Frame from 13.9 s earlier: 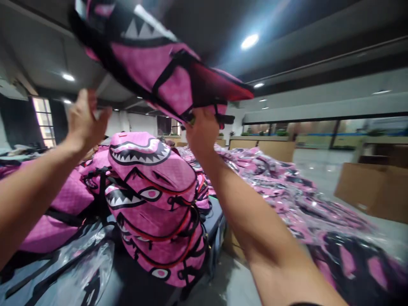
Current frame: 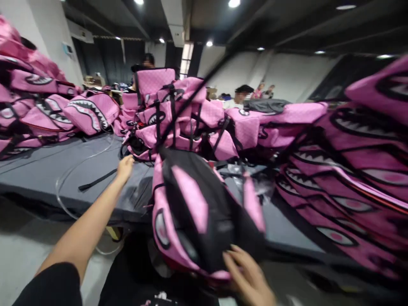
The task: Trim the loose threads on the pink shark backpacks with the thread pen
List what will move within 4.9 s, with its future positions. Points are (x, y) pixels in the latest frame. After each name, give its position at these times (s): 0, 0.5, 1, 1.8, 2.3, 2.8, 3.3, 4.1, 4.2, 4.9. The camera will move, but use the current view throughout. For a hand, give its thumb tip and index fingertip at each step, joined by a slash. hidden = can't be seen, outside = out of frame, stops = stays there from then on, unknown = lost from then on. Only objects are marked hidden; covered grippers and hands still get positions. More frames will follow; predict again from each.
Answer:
pink shark backpack: (203, 217) (182, 207) (178, 211) (179, 207) (176, 197) (175, 191) (176, 192) (177, 191) (176, 190) (185, 214)
green thread pen: hidden hidden (213, 248) (247, 231) (231, 211) (222, 210) (224, 208) (224, 210) (223, 209) (225, 213)
left hand: (137, 156)/(138, 154) (163, 203)/(166, 187) (212, 205)/(206, 198) (203, 204)/(199, 194) (204, 204)/(201, 200) (204, 201)/(201, 201) (205, 202)/(201, 202) (205, 202)/(201, 201) (205, 202)/(201, 201) (200, 199)/(200, 190)
right hand: (220, 270)/(206, 255) (206, 226)/(199, 218) (211, 244)/(215, 239) (246, 212)/(231, 216) (216, 200)/(217, 206) (212, 201)/(214, 209) (213, 200)/(214, 208) (212, 201)/(214, 209) (212, 201)/(214, 208) (212, 205)/(215, 205)

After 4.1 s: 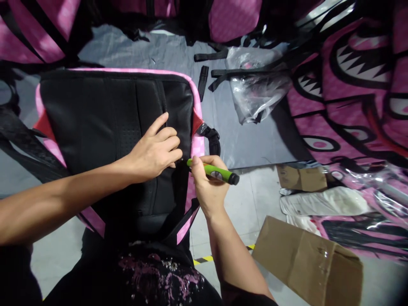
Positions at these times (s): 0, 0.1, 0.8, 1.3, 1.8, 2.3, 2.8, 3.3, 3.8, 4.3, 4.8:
pink shark backpack: (120, 151) (118, 148) (146, 182) (192, 260) (172, 219) (169, 203) (158, 198) (156, 194) (156, 194) (154, 193) (157, 194)
green thread pen: (213, 171) (211, 168) (213, 176) (219, 248) (196, 248) (198, 198) (188, 188) (184, 185) stops
left hand: (179, 157)/(172, 154) (179, 157)/(172, 153) (170, 152)/(169, 132) (177, 209)/(164, 194) (155, 164)/(174, 115) (161, 164)/(186, 125) (166, 162)/(195, 122) (163, 155)/(185, 120) stops
right hand: (191, 157)/(194, 167) (192, 158)/(194, 166) (190, 168)/(196, 159) (195, 212)/(194, 204) (173, 220)/(167, 212) (181, 193)/(177, 186) (177, 188)/(171, 182) (176, 185)/(173, 178) stops

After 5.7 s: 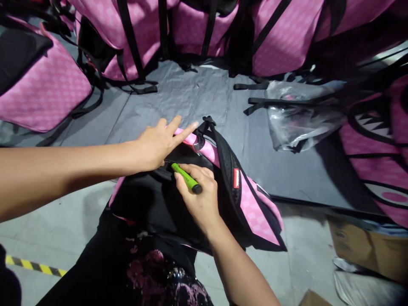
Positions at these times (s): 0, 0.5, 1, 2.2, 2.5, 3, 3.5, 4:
pink shark backpack: (191, 196) (193, 196) (194, 197) (186, 190) (185, 188) (184, 189) (190, 181) (199, 181)
green thread pen: (186, 178) (181, 176) (186, 179) (176, 174) (174, 171) (176, 173) (316, 145) hidden
left hand: (160, 160)/(195, 124) (161, 163)/(194, 125) (157, 155)/(193, 127) (158, 151)/(191, 126) (159, 151)/(191, 126) (159, 148)/(190, 125) (153, 151)/(185, 130) (153, 151)/(184, 129)
right hand: (177, 174)/(178, 169) (171, 173)/(172, 167) (174, 175)/(175, 169) (167, 171)/(166, 164) (166, 172)/(165, 163) (166, 169)/(165, 162) (312, 151)/(306, 141) (237, 144)/(234, 139)

